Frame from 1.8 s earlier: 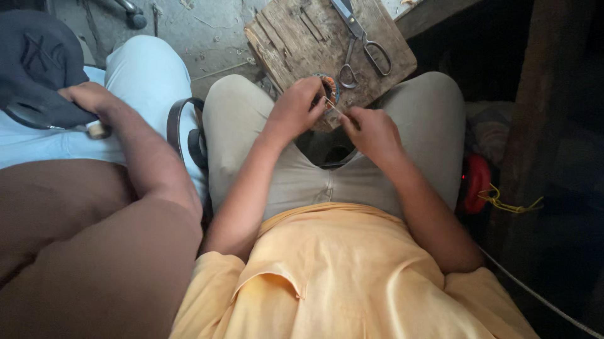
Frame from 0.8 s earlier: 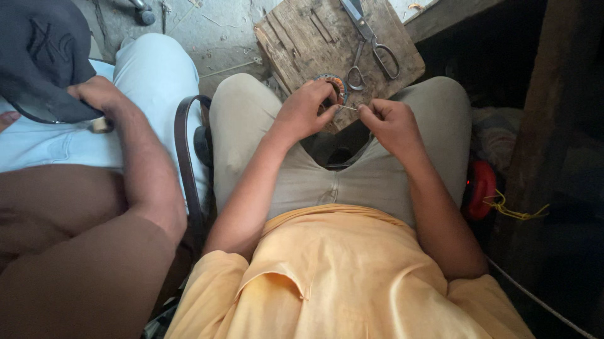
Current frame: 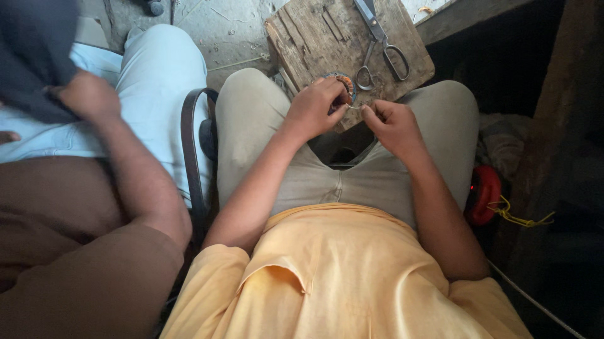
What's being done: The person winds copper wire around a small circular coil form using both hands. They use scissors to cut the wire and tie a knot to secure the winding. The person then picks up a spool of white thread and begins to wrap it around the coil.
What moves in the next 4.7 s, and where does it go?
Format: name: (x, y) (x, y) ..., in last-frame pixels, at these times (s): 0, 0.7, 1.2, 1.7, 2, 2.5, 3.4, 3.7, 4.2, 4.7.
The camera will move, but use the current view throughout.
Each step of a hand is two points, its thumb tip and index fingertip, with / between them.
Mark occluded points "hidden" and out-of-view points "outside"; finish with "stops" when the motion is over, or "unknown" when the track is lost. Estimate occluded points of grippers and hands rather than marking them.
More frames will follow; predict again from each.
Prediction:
length of white binding thread: (354, 107) (356, 106) (356, 107) (353, 105) (351, 106) (348, 106) (354, 94) (347, 96) (346, 91) (363, 90)
right hand: (364, 109)/(379, 124) (366, 105)/(369, 121) (371, 108)/(385, 122) (366, 101)/(364, 115) (359, 104)/(355, 115) (356, 106)/(358, 114) (366, 71)/(360, 87) (352, 54)/(344, 72) (361, 54)/(351, 70) (413, 66)/(420, 49)

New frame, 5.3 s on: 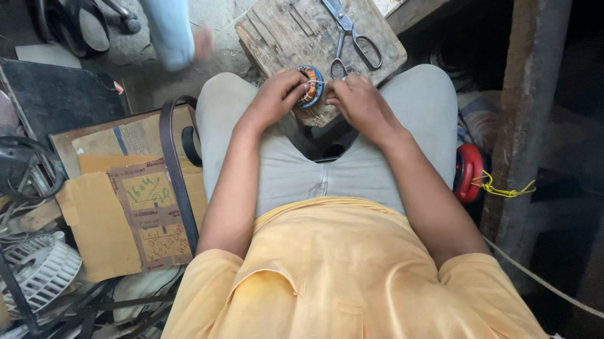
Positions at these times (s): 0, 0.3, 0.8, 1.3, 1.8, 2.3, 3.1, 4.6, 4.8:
length of white binding thread: (314, 82) (316, 83) (314, 85) (315, 88) (316, 89) stops

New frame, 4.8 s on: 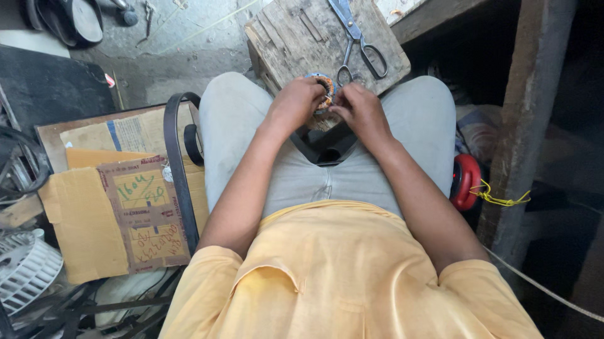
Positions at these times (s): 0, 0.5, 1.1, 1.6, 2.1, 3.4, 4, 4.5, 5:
small copper-wound stator coil: (321, 90) (320, 89) (321, 88) (322, 87) (333, 97) (321, 88) (319, 85) stops
length of white binding thread: (329, 97) (329, 96) (329, 95) (333, 97) (347, 94) (338, 103) (333, 96) (335, 99) (342, 83)
left hand: (321, 99)/(319, 99) (323, 101)/(320, 98) (323, 94)/(322, 95) (325, 97)/(322, 95) (331, 107)/(334, 99) (330, 110)/(321, 104) (317, 102)/(321, 98) (332, 112)/(324, 94) (327, 101)/(325, 97)
right hand: (331, 110)/(341, 100) (325, 107)/(331, 102) (370, 78)/(363, 81) (333, 105)/(341, 103) (353, 97)/(358, 109) (343, 106)/(357, 120) (328, 62)/(326, 75) (332, 65)/(330, 80) (369, 56)/(357, 68)

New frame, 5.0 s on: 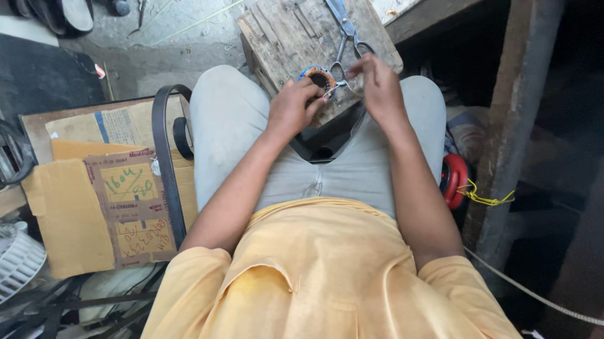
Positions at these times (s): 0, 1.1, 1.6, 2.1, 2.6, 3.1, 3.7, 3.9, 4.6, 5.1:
length of white binding thread: (340, 85) (324, 87) (322, 88) (323, 96) stops
left hand: (324, 102)/(321, 98) (312, 88)/(309, 90) (314, 90)/(309, 92) (316, 96)/(314, 93) stops
right hand: (368, 59)/(355, 71) (329, 110)/(328, 102) (327, 113)/(326, 105) (326, 113)/(333, 107) stops

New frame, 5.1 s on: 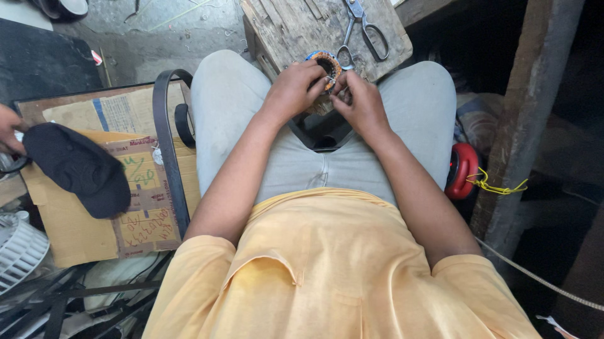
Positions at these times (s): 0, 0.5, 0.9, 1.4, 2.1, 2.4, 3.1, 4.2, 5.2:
right hand: (331, 98)/(339, 88) (331, 98)/(340, 87) (331, 100)/(339, 90) (332, 101)/(337, 91) (334, 97)/(341, 87) (331, 96)/(338, 88) (335, 97)/(337, 85) (331, 84)/(335, 79) (331, 59)/(334, 58)

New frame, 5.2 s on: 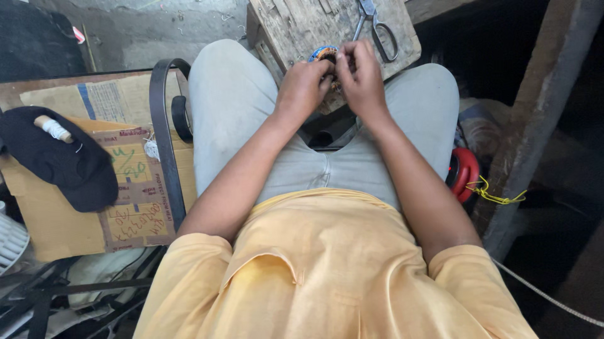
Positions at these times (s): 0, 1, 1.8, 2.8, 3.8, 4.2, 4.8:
small copper-wound stator coil: (326, 64) (331, 65) (332, 67) (335, 69) (331, 72) (333, 76) (332, 66)
length of white binding thread: hidden (344, 78) (336, 79) (337, 84) (332, 79) (338, 78) (347, 76)
left hand: (330, 79)/(333, 72) (335, 79)/(336, 69) (326, 78)/(331, 59) (335, 76)/(334, 64) (322, 54)/(322, 47) (339, 67)/(326, 66) (339, 94)/(339, 68)
right hand: (341, 58)/(344, 56) (349, 84)/(354, 79) (339, 91)/(346, 87) (336, 96)/(343, 84) (333, 97)/(341, 87) (334, 88)/(338, 81) (365, 53)/(364, 63)

